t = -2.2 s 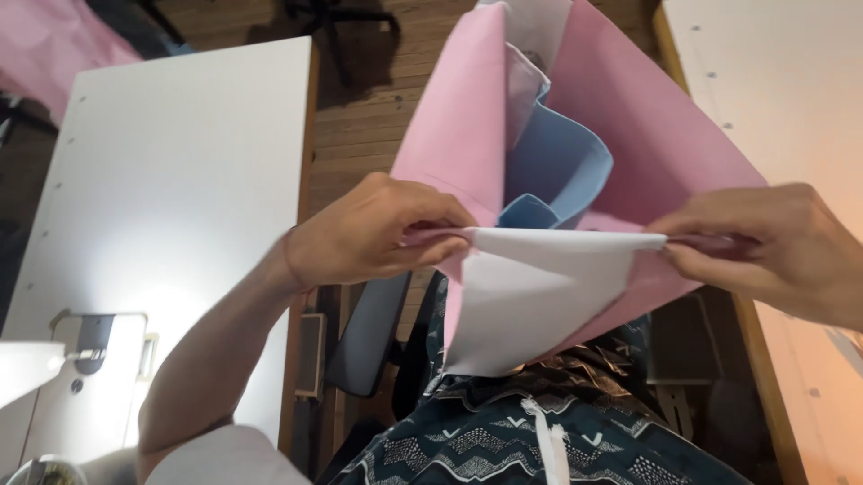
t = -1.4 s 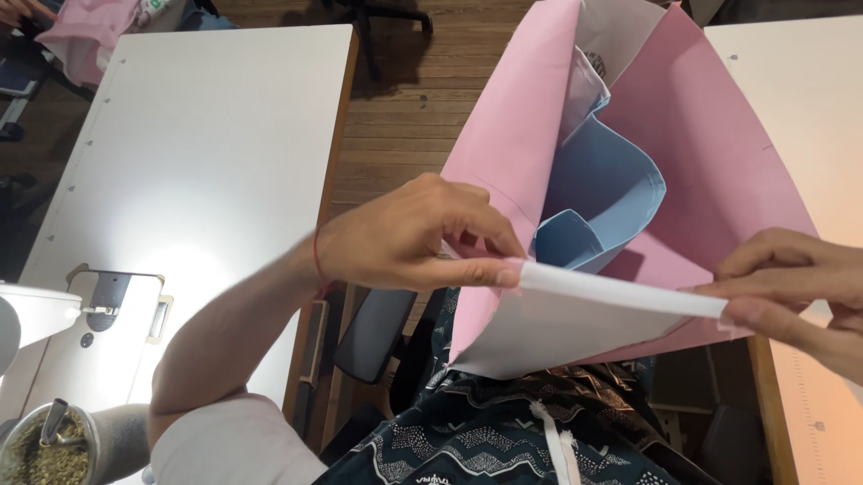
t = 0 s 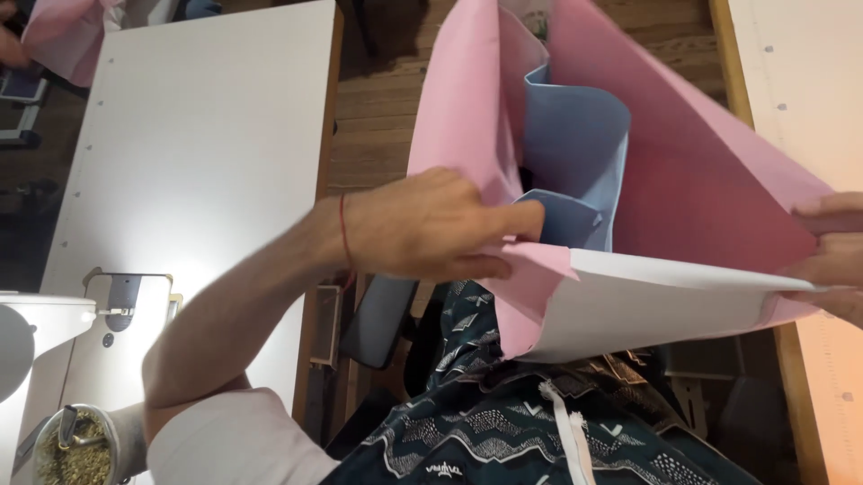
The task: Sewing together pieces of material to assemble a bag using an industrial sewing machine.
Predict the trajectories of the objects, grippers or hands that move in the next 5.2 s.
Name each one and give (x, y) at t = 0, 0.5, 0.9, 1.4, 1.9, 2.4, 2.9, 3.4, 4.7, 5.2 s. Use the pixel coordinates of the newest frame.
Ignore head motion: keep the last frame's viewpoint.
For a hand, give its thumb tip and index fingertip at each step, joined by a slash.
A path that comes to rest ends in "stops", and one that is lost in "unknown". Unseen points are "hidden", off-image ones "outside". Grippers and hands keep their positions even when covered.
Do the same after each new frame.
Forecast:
pink, white and black fabric bag: (600, 202) (634, 179) (633, 177) (618, 173) (621, 171) (620, 169) (620, 172) (611, 173) hidden hidden
left hand: (518, 284)/(533, 255) (507, 220)/(545, 229) (547, 230)/(545, 186) (547, 238)/(554, 225) (548, 224)/(550, 211) (532, 228)/(541, 212) (537, 224)/(543, 202) (541, 205)/(542, 191) unknown

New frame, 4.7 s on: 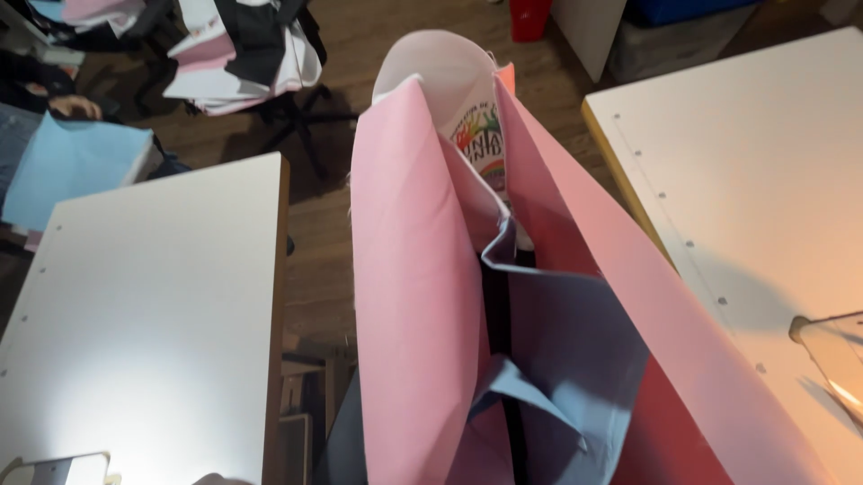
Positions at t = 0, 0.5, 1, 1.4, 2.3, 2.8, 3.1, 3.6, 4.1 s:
pink, white and black fabric bag: hidden hidden (541, 257) (550, 269) (550, 276) (521, 250) (527, 102) (661, 132) (671, 168)

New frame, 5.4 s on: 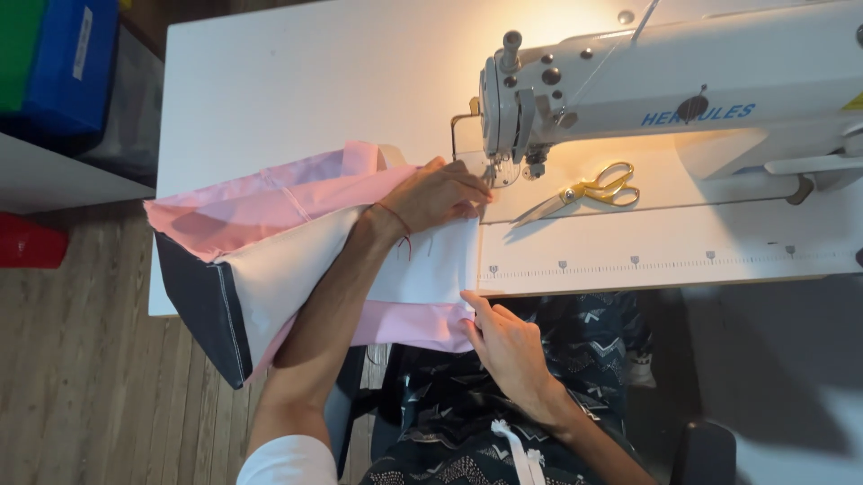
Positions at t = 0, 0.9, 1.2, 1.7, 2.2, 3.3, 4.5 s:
pink, white and black fabric bag: (310, 256) (307, 260) (311, 256) (319, 249) (321, 254) (320, 233) (334, 223)
left hand: (472, 217)/(486, 202) (488, 220)/(493, 205) (501, 197)/(477, 193) (494, 185)/(487, 184) (482, 162)/(469, 160) (478, 178)/(472, 175) (500, 175)/(496, 168)
right hand: (464, 324)/(466, 291) (462, 330)/(463, 297) (464, 325)/(467, 289) (467, 315)/(480, 288) (472, 311)/(483, 282) (485, 302)/(486, 278) (483, 299)/(488, 273)

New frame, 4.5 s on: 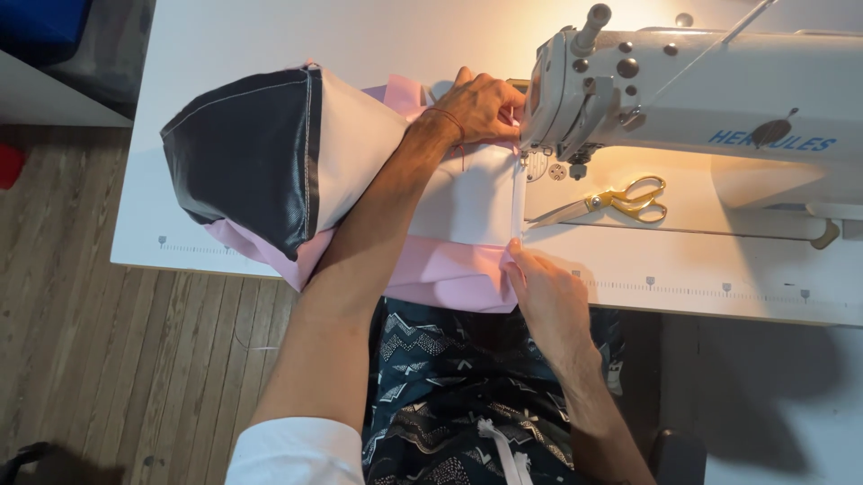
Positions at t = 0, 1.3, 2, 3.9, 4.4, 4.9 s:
pink, white and black fabric bag: (344, 182) (351, 186) (362, 207) (229, 473) stops
left hand: (525, 136)/(519, 129) (533, 143)/(532, 119) (509, 248)/(506, 205) outside outside outside
right hand: (506, 267)/(511, 241) (505, 272)/(510, 260) (500, 292)/(508, 267) outside/(560, 484) (639, 359)/(552, 368) (657, 373)/(582, 371)

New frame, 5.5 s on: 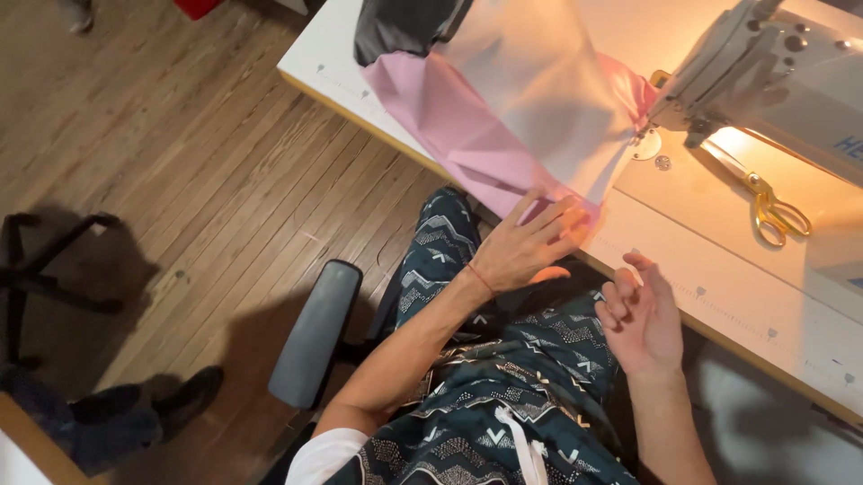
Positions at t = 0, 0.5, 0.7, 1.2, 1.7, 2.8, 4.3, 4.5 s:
pink, white and black fabric bag: (506, 88) (513, 94) (498, 93) (479, 108) (545, 149) (523, 122) (522, 105) (558, 93)
left hand: (572, 281)/(587, 234) (573, 244)/(577, 232) (565, 245)/(565, 238) (556, 275)/(548, 264) (579, 260)/(587, 227) (580, 270)/(594, 231) (599, 274)/(607, 210) (481, 177)/(526, 111)
right hand: (672, 263)/(632, 257) (606, 242)/(613, 220) (596, 229)/(606, 203) (585, 243)/(584, 221) (597, 272)/(599, 246) (610, 275)/(614, 249) (610, 263)/(622, 241) (615, 254)/(620, 237)

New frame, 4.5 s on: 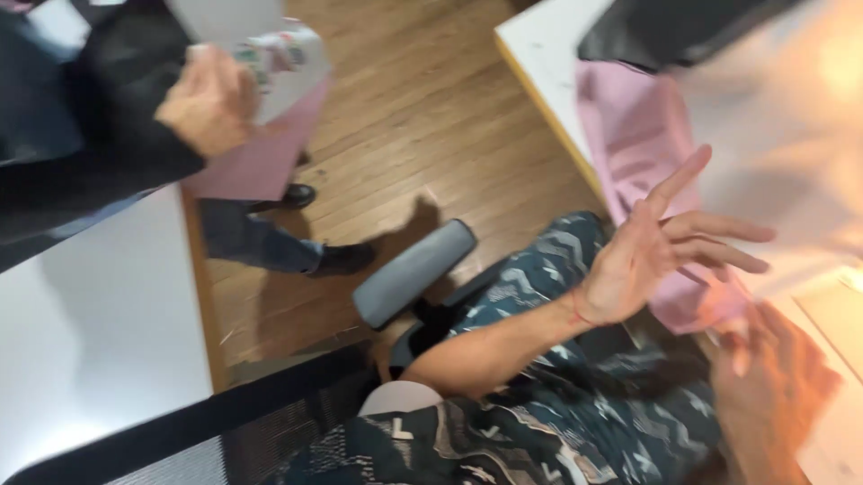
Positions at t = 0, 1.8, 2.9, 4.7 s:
pink, white and black fabric bag: (728, 141) (806, 121) (676, 118) (713, 83)
left hand: (615, 217)/(689, 162) (539, 208)/(650, 292) (752, 259)/(797, 221) (766, 249)/(813, 208)
right hand: (732, 332)/(746, 316) outside (730, 291)/(756, 270) outside

